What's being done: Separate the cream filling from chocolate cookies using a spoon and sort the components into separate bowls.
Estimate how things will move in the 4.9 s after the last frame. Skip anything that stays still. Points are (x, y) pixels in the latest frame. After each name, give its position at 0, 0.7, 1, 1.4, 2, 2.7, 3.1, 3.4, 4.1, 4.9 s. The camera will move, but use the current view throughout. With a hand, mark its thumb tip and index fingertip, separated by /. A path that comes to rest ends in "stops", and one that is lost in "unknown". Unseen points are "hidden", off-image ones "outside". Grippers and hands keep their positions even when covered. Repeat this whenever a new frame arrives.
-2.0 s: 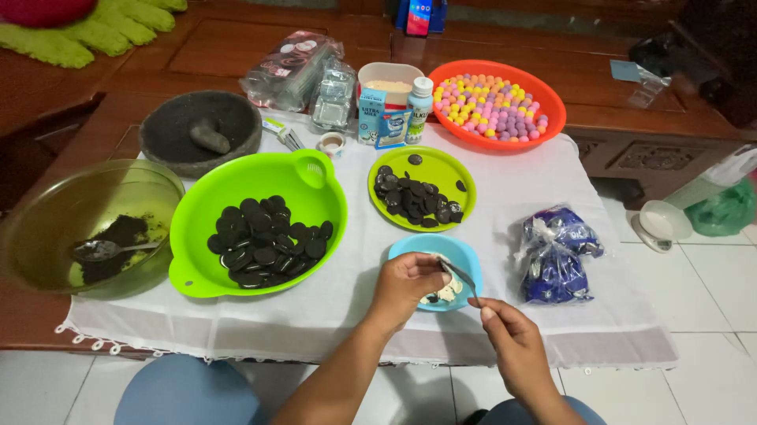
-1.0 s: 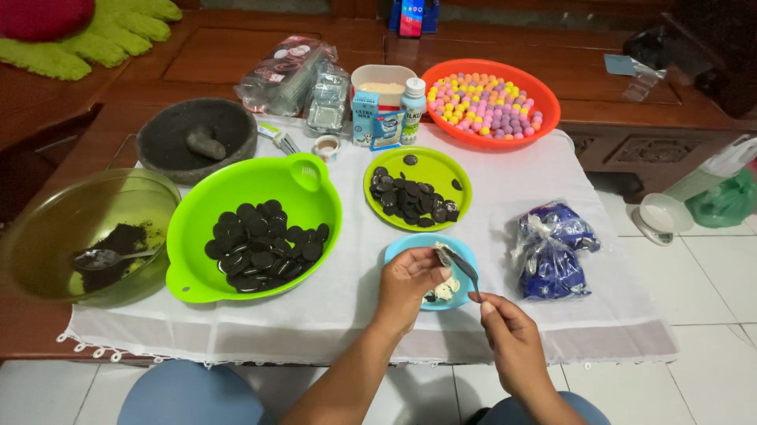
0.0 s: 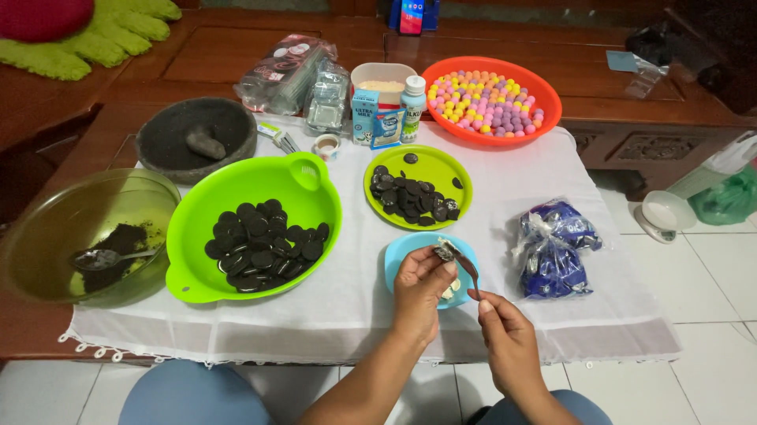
metal spoon: (472, 273) (474, 271) (471, 272) (470, 272) (475, 267) (477, 273) (468, 277) (465, 282) (487, 271) (485, 277)
broken chocolate cookie piece: (444, 253) (452, 258) (451, 260) (454, 274) (452, 278) (450, 276) (453, 272) (447, 266) (433, 250) (436, 259)
left hand: (451, 265)/(439, 249) (460, 270)/(448, 253) (455, 272)/(451, 255) (455, 287)/(454, 259) (450, 288)/(453, 257) (454, 287)/(452, 273) (457, 283)/(453, 270) (449, 273)/(448, 264) (440, 262)/(430, 243) (439, 271)/(435, 248)
right hand: (484, 305)/(472, 293) (485, 303)/(472, 291) (485, 305)/(474, 295) (485, 303)/(474, 294) (488, 299)/(478, 289) (492, 296)/(483, 306) (486, 298)/(472, 304) (485, 302)/(472, 305) (509, 295)/(497, 298) (503, 299)/(499, 301)

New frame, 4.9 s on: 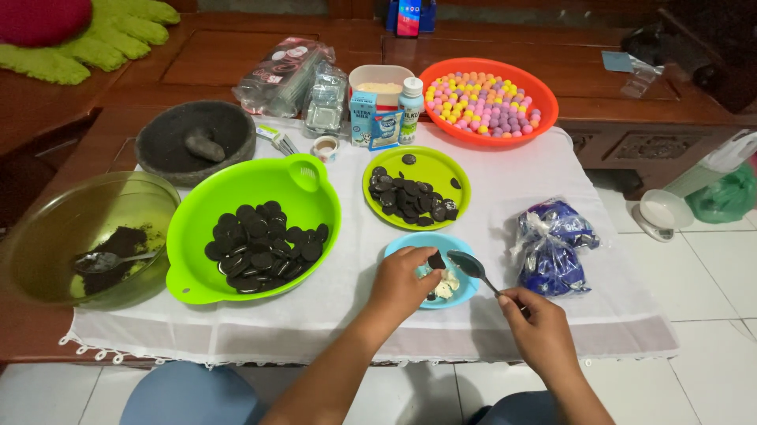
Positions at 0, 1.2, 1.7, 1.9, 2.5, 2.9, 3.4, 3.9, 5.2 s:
metal spoon: (484, 277) (496, 264) (496, 265) (497, 265) (500, 263) (508, 257) (498, 259) (491, 263) (478, 252)
left hand: (439, 272)/(435, 249) (430, 272)/(439, 271) (434, 308)/(419, 312) (437, 312)/(415, 312) (438, 298)/(438, 306) (425, 186)/(436, 189) (278, 204)/(278, 198) (271, 226)/(279, 228) (374, 227)/(366, 222)
right hand: (503, 300)/(498, 301) (513, 292)/(508, 292) (512, 293)/(508, 292) (513, 292)/(508, 292) (515, 292)/(511, 291) (521, 289)/(518, 285) (515, 290)/(512, 286) (507, 292)/(505, 289) (482, 285)/(475, 275)

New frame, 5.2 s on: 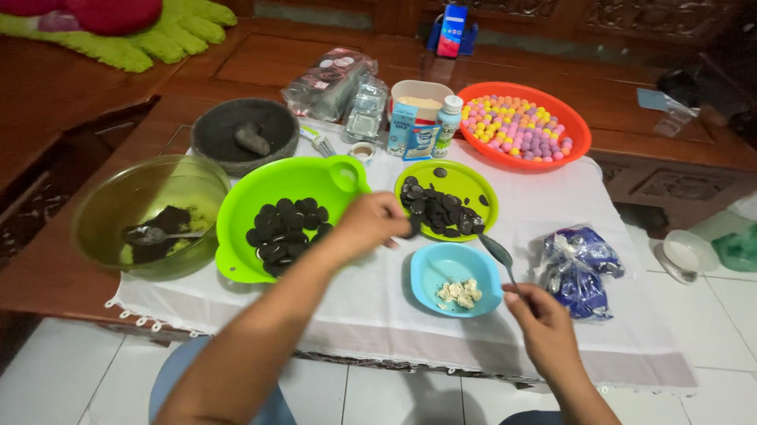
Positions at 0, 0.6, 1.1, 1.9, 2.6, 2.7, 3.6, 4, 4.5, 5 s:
metal spoon: (507, 264) (486, 254) (499, 259) (524, 247) (488, 257) (487, 256) (489, 258) (527, 249) (527, 247) (533, 247)
chocolate sandwich cookie (cream-bearing half): (412, 226) (469, 273) (474, 273) (465, 225) (458, 229) (459, 229) (464, 231) (449, 190) hidden hidden
plain chocolate cookie half: hidden hidden (480, 267) (469, 268) (469, 268) (469, 268) (469, 268) (469, 268) (477, 248) (485, 228)
left hand: (410, 229)/(404, 223) (473, 272)/(458, 270) (468, 279)/(467, 267) (468, 217)/(466, 215) (464, 244)/(452, 219) (467, 244)/(453, 220) (469, 245)/(463, 225) (456, 197)/(448, 181) (459, 262)/(455, 262) (468, 224)/(466, 226)
right hand: (508, 296)/(502, 287) (470, 286)/(479, 274) (483, 285)/(484, 277) (501, 269)/(501, 267) (503, 278)/(491, 279) (504, 279)/(491, 279) (503, 284)/(488, 290) (537, 273)/(521, 272) (539, 273)/(524, 271) (545, 271)/(528, 271)

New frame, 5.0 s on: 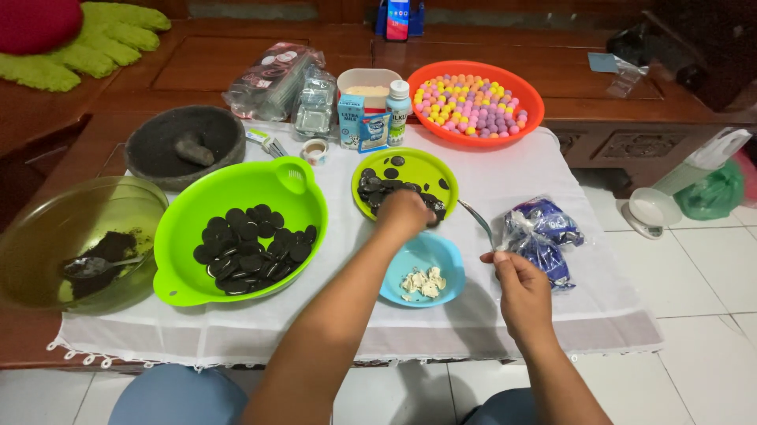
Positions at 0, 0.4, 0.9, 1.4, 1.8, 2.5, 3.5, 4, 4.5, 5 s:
metal spoon: (486, 229) (485, 227) (474, 229) (475, 230) (440, 246) (433, 253) (433, 248) (428, 254) (447, 236) (473, 231)
chocolate sandwich cookie (cream-bearing half): hidden hidden hidden (303, 193) (409, 257) (423, 266) (420, 261) (414, 259) (412, 247) (409, 234)
left hand: (425, 212)/(425, 214) (415, 198)/(411, 187) (283, 209)/(287, 212) (309, 207)/(303, 188) (413, 270)/(409, 254) (426, 271)/(418, 266) (426, 272)/(421, 251) (421, 271)/(415, 249) (419, 259)/(413, 239) (411, 179)/(400, 176)
right hand: (500, 252)/(483, 254) (499, 250)/(483, 253) (488, 255)/(473, 260) (487, 254)/(472, 261) (437, 281)/(436, 270) (431, 282)/(433, 273) (449, 268)/(439, 281) (452, 267)/(442, 275) (462, 262)/(450, 269) (484, 254)/(468, 257)

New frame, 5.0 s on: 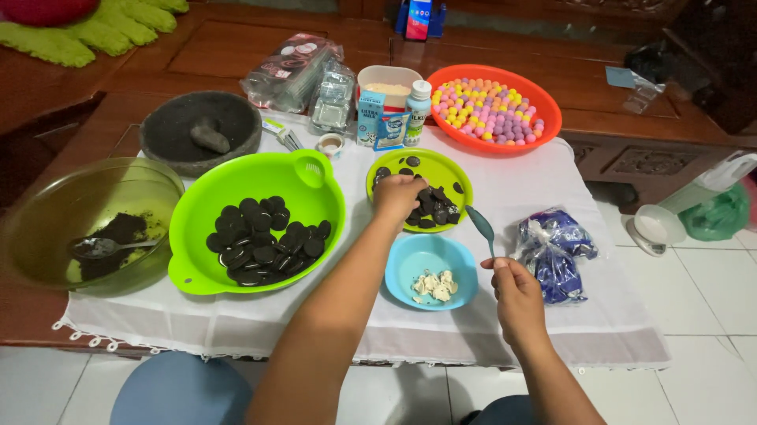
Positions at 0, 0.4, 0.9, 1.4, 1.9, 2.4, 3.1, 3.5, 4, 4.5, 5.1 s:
metal spoon: (490, 238) (462, 251) (446, 260) (451, 255) (445, 259) (455, 255) (455, 252) (460, 251) (489, 237) (491, 240) (477, 240)
chocolate sandwich cookie (cream-bearing half): (425, 237) (423, 227) (417, 236) (427, 240) (420, 238) (424, 241) (426, 247) (436, 266) (410, 177) hidden hidden
left hand: (427, 182)/(416, 178) (424, 238)/(421, 219) (420, 248)/(414, 228) (429, 252)/(426, 236) (423, 250)/(418, 229) (427, 255)/(420, 232) (428, 260)/(423, 241) (433, 271)/(437, 244) (408, 184)/(408, 182) (343, 182)/(344, 179) (297, 231)/(301, 233)
right hand: (499, 262)/(483, 264) (474, 275)/(460, 280) (464, 283)/(451, 291) (466, 279)/(452, 288) (462, 284)/(447, 293) (468, 281)/(453, 290) (470, 278)/(454, 287) (475, 276)/(460, 285) (501, 264)/(485, 270) (504, 264)/(487, 272) (490, 267)/(474, 273)

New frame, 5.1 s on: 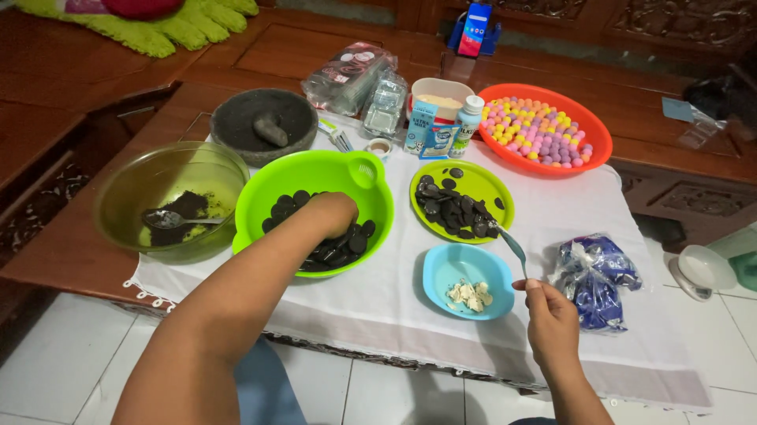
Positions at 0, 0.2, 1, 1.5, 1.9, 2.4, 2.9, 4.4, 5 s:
metal spoon: (520, 255) (518, 257) (498, 265) (494, 268) (498, 268) (526, 260) (532, 254) (483, 279) (488, 276)
chocolate sandwich cookie (cream-bearing half): hidden hidden (475, 277) (475, 278) (478, 276) (484, 291) (478, 239) (453, 253) (465, 259)
left hand: (342, 226)/(344, 229) (344, 222)/(345, 224) (466, 280)/(469, 267) (478, 287)/(472, 272) (484, 288)/(477, 273) (487, 286)/(483, 273) (494, 248)/(482, 235) (457, 266)/(449, 245) (467, 270)/(464, 253)
right hand: (532, 283)/(514, 288) (529, 282)/(510, 287) (478, 288)/(482, 285) (478, 291)/(481, 287) (482, 291)/(485, 285) (507, 282)/(505, 277) (516, 277)/(513, 269) (500, 303)/(485, 309) (501, 298)/(487, 305)

